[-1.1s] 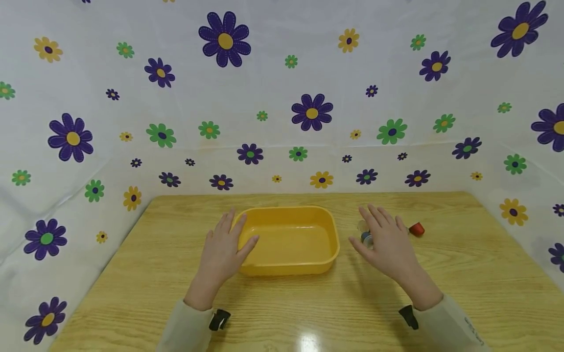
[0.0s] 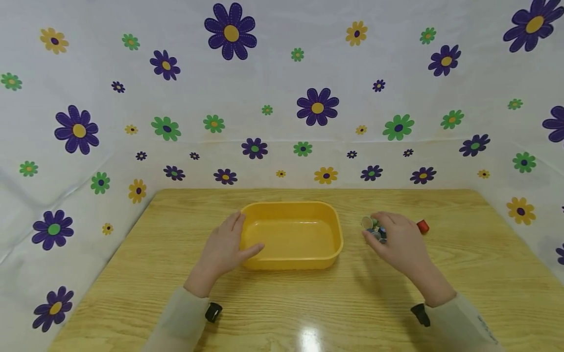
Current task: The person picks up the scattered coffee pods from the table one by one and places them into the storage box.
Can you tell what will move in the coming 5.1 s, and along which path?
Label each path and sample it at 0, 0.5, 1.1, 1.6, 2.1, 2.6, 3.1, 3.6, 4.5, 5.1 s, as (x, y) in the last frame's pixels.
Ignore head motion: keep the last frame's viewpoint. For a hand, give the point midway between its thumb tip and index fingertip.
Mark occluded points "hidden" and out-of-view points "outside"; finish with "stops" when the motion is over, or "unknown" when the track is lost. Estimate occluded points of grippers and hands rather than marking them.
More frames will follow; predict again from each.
right hand: (354, 222) (360, 221) (364, 221) (372, 218) (392, 215) (407, 214) unknown

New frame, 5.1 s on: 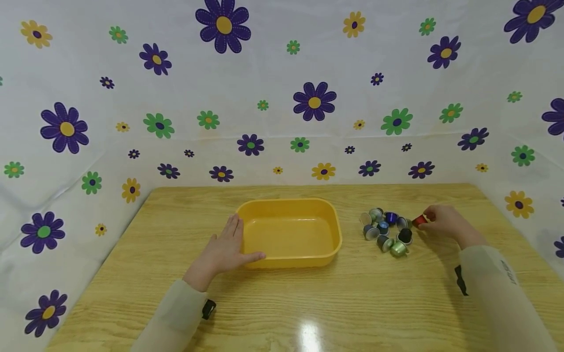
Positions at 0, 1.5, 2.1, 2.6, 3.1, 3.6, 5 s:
red coffee pod: (420, 221) (424, 214) (415, 213) (396, 214) (379, 215) (368, 215) (339, 218)
right hand: (403, 219) (405, 214) (397, 213) (381, 213) (364, 214) (353, 214) (325, 217)

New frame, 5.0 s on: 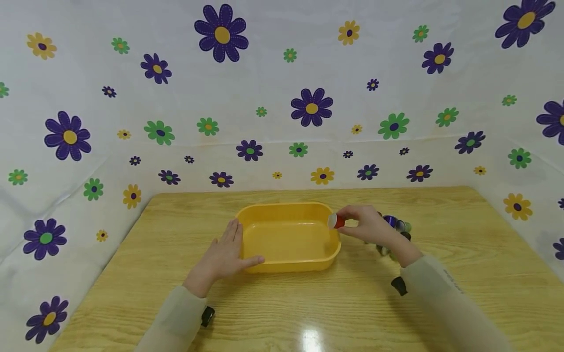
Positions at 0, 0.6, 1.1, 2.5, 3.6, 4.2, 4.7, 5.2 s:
red coffee pod: (337, 221) (325, 223) (312, 227) (280, 241) (265, 250) stops
right hand: (324, 221) (313, 223) (302, 226) (272, 240) (257, 249) stops

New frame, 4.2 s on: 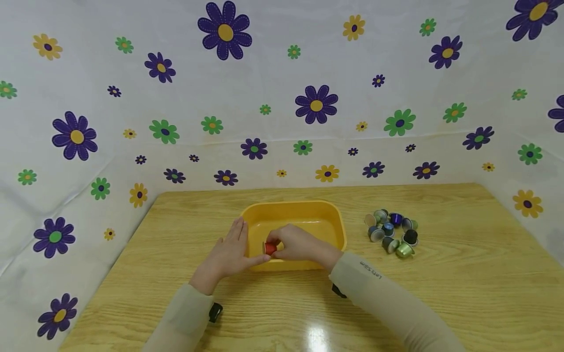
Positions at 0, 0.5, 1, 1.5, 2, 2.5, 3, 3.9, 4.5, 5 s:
right hand: (262, 247) (262, 248) (261, 248) (262, 247) (262, 245) (271, 240) (287, 235) (315, 232) (328, 230) (342, 231)

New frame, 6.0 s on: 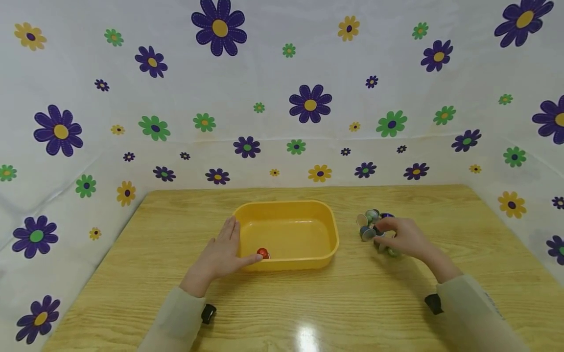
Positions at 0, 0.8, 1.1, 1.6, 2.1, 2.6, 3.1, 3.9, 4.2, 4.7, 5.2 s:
light green coffee pod: (394, 251) (394, 251) (394, 251) (394, 251) (394, 251) (392, 254) (390, 256) (391, 256) (391, 249) (380, 246) (364, 242)
right hand: (361, 229) (372, 233) (373, 236) (375, 240) (377, 242) (377, 247) (375, 252) (376, 251) (376, 246) (365, 243) (350, 238)

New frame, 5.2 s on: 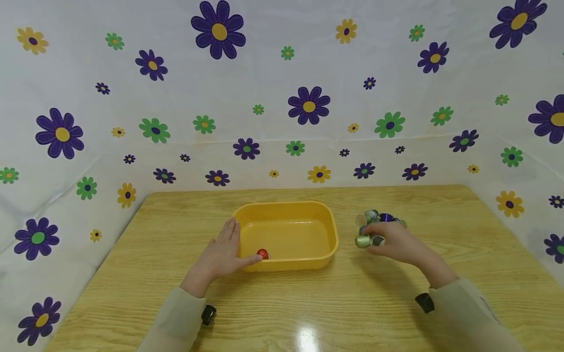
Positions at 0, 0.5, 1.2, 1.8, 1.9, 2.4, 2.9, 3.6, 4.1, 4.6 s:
light green coffee pod: (363, 242) (347, 236) (334, 234) (330, 233) (329, 233) (317, 231) (302, 230) (281, 232) (276, 238) (277, 247)
right hand: (350, 238) (336, 234) (323, 230) (319, 229) (317, 229) (307, 228) (293, 227) (273, 229) (268, 236) (269, 243)

